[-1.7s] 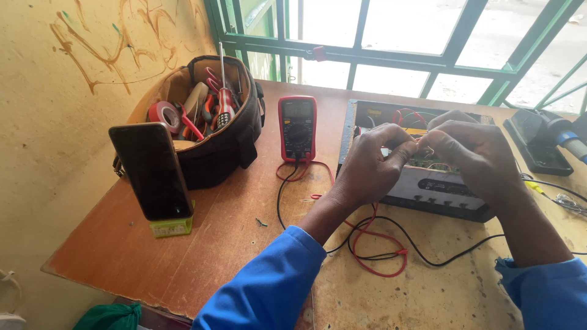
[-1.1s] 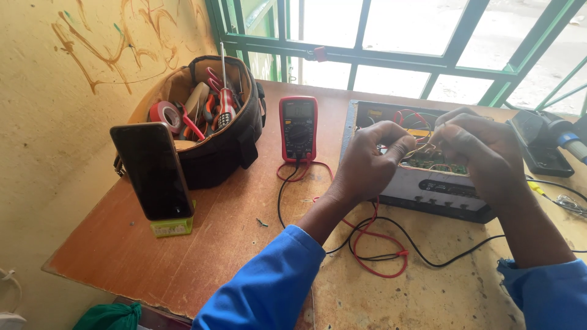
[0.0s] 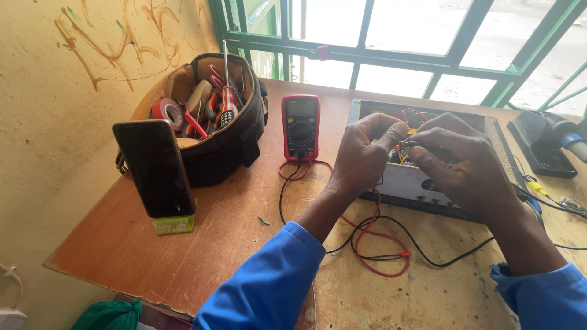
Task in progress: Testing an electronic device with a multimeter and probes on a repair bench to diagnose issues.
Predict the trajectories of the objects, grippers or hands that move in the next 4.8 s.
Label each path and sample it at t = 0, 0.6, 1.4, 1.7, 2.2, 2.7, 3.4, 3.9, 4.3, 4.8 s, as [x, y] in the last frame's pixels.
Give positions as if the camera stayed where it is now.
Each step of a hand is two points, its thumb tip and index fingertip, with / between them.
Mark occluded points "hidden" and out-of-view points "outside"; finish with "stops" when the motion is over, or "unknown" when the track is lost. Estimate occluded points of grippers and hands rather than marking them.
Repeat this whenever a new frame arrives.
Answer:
red multimeter probe: hidden hidden [380, 173] [380, 178] [412, 138] [410, 141] [409, 144] [408, 169] stops
black multimeter probe: [433, 149] [424, 136] [417, 158] [413, 160] [432, 150] [432, 154] [429, 154] [436, 148] [441, 143] hidden
bunch of thin colored device wires: [405, 140] [406, 136] [404, 127] [408, 123] [397, 134] [397, 136] [399, 136] [417, 142] [421, 138] [428, 139]
left hand: [404, 124]/[406, 135] [401, 122]/[406, 134] [393, 116]/[399, 119] [395, 115]/[399, 120] [387, 117]/[394, 115] [396, 118]/[405, 114] [399, 115]/[407, 126] [411, 124]/[416, 127] [417, 129]/[424, 132] [421, 134]/[424, 138]
right hand: [410, 149]/[405, 142] [415, 138]/[410, 138] [386, 161]/[395, 164] [377, 157]/[391, 162] [418, 153]/[418, 151] [417, 158]/[415, 155] [414, 160]/[412, 155] [442, 140]/[418, 133] [420, 134]/[441, 126] [451, 130]/[434, 132]

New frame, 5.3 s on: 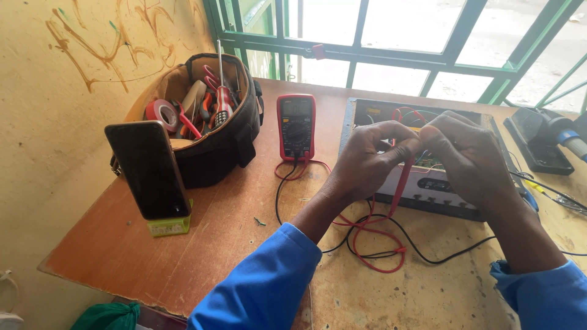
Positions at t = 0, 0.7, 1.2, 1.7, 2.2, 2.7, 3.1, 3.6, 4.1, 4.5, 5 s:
red multimeter probe: [403, 181] [402, 181] [399, 177] [402, 165] [399, 173] stops
left hand: [422, 140]/[416, 154] [420, 141]/[415, 152] [415, 137]/[417, 143] [419, 119]/[424, 127] [417, 126]/[418, 142] [419, 129]/[418, 142] [416, 129]/[423, 132] stops
right hand: [425, 127]/[410, 151] [419, 128]/[411, 150] [445, 119]/[450, 152] [440, 121]/[440, 141] [433, 129]/[437, 147] [433, 131]/[440, 151] [431, 129]/[436, 146] stops

